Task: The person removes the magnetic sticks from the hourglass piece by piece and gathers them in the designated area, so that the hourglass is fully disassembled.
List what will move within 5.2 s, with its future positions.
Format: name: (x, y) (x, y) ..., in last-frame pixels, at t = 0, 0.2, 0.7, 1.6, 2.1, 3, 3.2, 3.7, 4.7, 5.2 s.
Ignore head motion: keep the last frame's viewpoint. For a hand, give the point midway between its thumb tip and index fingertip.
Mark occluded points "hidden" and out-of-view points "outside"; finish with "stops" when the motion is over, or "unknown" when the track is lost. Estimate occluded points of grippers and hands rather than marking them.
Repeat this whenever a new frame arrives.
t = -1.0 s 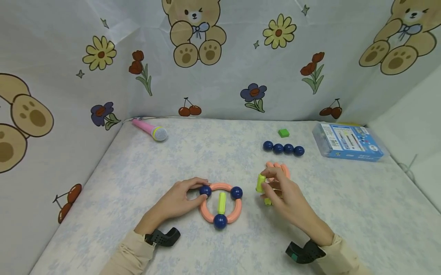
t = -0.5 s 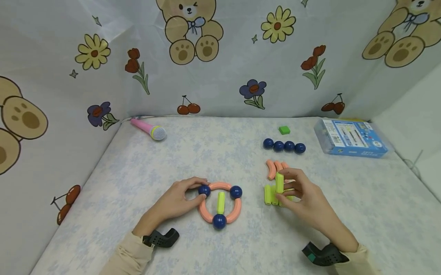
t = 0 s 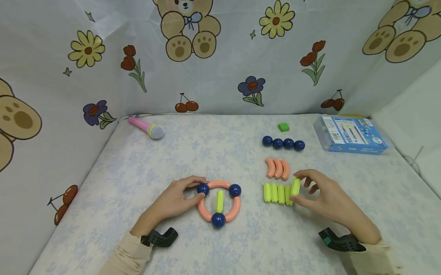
lime green straight stick: (296, 188) (298, 193) (313, 188) (296, 195) stops
lime green straight stick: (220, 202) (220, 202) (220, 202) (220, 202) (220, 202) (220, 202) (220, 202) (222, 205) (226, 205) (250, 190)
right hand: (296, 191) (298, 194) (318, 190) (295, 195) (294, 197) (237, 205) (220, 203) (220, 208) (230, 205) (251, 191)

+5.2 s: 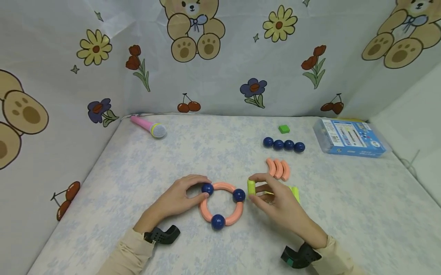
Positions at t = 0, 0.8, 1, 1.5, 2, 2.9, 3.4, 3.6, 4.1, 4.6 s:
lime green straight stick: (252, 189) (295, 189) (304, 194) (301, 196) stops
dark blue magnetic ball: (238, 196) (238, 196) (238, 196) (238, 196) (238, 196) (238, 196) (243, 205) (244, 205) (240, 199) (239, 190)
right hand: (253, 190) (296, 191) (303, 196) (297, 198) (293, 198) (264, 194) (242, 212) (242, 212) (237, 218) (233, 224)

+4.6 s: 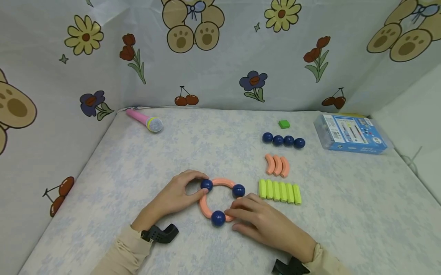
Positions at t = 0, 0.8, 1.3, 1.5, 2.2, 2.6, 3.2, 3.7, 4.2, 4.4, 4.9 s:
salmon pink curved stick: (229, 218) (238, 217) (243, 205) (242, 203) (243, 206) (245, 211) (249, 210) (283, 176) (301, 169) (299, 169) (294, 169)
right hand: (231, 223) (236, 225) (242, 221) (245, 219) (241, 208) (243, 208) (248, 211) (285, 171) (306, 158) (304, 158) (301, 166)

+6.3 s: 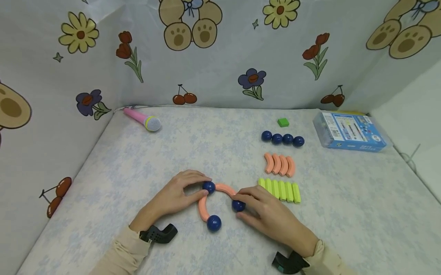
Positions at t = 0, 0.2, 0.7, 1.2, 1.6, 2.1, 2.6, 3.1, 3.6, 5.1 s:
dark blue magnetic ball: (238, 205) (238, 204) (239, 205) (260, 180) (298, 146) (310, 145) stops
dark blue magnetic ball: (214, 223) (214, 223) (214, 223) (214, 223) (214, 223) (214, 223) (214, 223) (214, 223) (214, 223) (235, 180)
right hand: (237, 209) (237, 208) (237, 208) (262, 182) (300, 146) (315, 142) (314, 140) (287, 144) (233, 197) (238, 181)

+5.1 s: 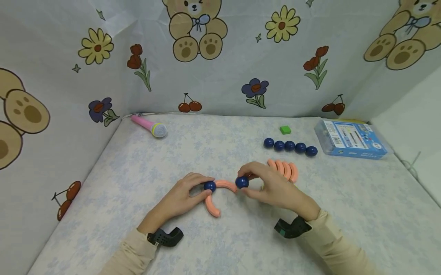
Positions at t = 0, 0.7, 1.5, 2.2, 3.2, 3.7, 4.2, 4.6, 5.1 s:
dark blue magnetic ball: (242, 182) (258, 142) stops
salmon pink curved stick: (226, 184) (226, 184) (226, 184) (229, 193) (237, 189) (296, 169) (304, 171) (301, 171) (301, 173)
right hand: (243, 185) (259, 142) (258, 145) (230, 195) (244, 189) (305, 172) (312, 177) (308, 175) (245, 198)

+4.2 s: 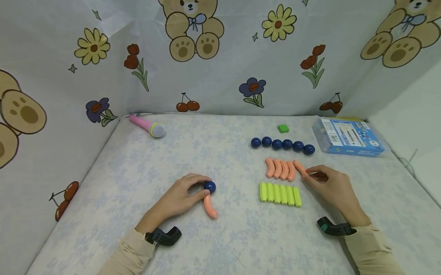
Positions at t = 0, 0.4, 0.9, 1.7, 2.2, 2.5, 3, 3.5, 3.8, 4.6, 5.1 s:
salmon pink curved stick: (209, 207) (209, 207) (209, 207) (217, 205) (221, 203) (223, 202) (229, 205) (233, 200) (249, 174) (262, 167) (262, 167)
right hand: (309, 175) (305, 174) (243, 196) (222, 208) (223, 206) (227, 205) (234, 206) (233, 202) (249, 175) (262, 166) (270, 178)

